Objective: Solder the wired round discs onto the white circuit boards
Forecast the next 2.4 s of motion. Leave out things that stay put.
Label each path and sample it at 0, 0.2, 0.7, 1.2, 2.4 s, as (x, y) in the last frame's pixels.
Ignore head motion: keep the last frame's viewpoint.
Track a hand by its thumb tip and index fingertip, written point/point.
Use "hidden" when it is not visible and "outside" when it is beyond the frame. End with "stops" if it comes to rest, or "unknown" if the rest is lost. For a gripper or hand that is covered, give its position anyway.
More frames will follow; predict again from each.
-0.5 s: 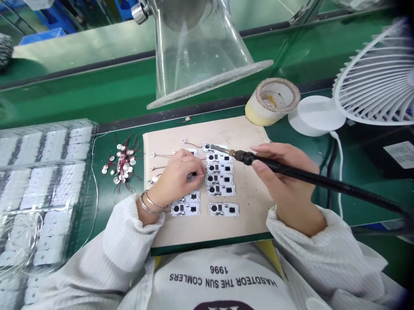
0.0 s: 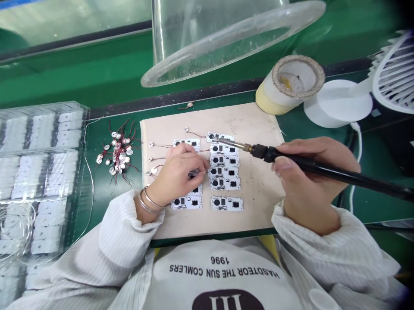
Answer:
black soldering iron: (312, 181) (307, 185) (296, 194) stops

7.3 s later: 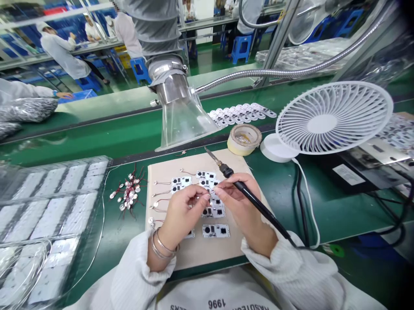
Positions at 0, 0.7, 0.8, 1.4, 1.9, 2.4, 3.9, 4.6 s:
black soldering iron: (247, 193) (237, 198) (236, 199) (248, 218) (261, 238) (255, 239) (250, 242) (247, 241)
round disc with red and black wires: (210, 193) (206, 192) (203, 193) (191, 209) hidden hidden hidden hidden
left hand: (210, 195)/(210, 198) (206, 195)/(207, 199) (205, 196)/(206, 200) (193, 208)/(194, 211) (198, 214)/(197, 221) stops
right hand: (217, 190)/(229, 182) (212, 193)/(218, 190) (210, 194)/(214, 193) unknown

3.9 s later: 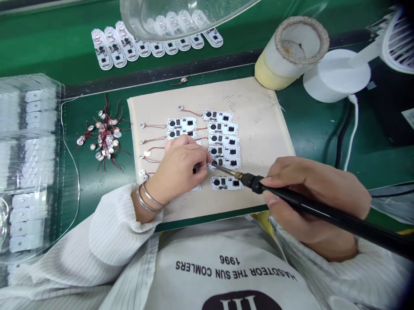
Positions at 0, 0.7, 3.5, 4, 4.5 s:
round disc with red and black wires: hidden hidden (62, 138) (14, 137) (132, 128)
left hand: (204, 164)/(204, 172) (203, 165)/(203, 172) (58, 135)/(63, 150) (2, 145)/(27, 140) (128, 131)/(137, 130)
right hand: (265, 192)/(265, 186) (258, 189)/(254, 186) unknown

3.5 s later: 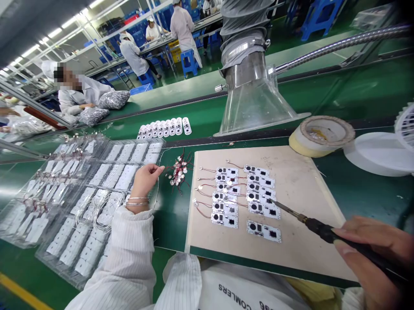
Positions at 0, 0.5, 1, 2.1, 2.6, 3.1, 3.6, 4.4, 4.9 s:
black soldering iron: hidden hidden hidden (326, 223) (324, 219) (359, 221) (358, 225) (328, 233) (342, 253)
round disc with red and black wires: (163, 168) (151, 166) (207, 173) (269, 203) (272, 204) (272, 207) (270, 212) (256, 211) hidden
left hand: (163, 167)/(160, 174) (149, 169)/(153, 167) (207, 174)/(207, 174) (272, 209)/(269, 210) (273, 208)/(271, 209) (270, 207)/(270, 210) (269, 214)/(267, 217) (257, 212)/(255, 216) (245, 221)/(248, 228)

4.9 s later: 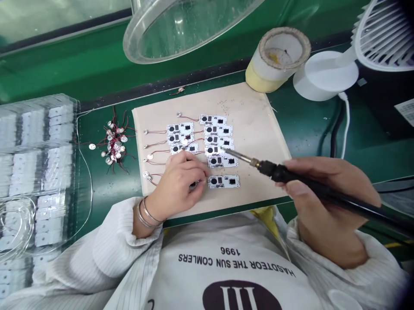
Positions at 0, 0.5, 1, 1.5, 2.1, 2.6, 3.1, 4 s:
black soldering iron: (301, 189) (308, 204) (301, 214) (294, 216) (291, 218) (299, 217) (297, 215) (292, 217)

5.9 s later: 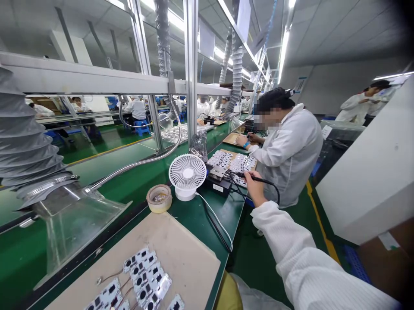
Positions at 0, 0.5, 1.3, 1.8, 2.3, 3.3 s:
black soldering iron: (251, 177) (247, 167) (224, 183) (224, 183) (224, 183) hidden
bunch of white circuit boards: hidden hidden (150, 292) (156, 291) (160, 296) (172, 309)
right hand: (244, 172)/(244, 172) (239, 164)/(239, 164) (140, 254)/(137, 254) (146, 268)/(144, 259) (149, 286)/(144, 274) (164, 301)/(159, 289)

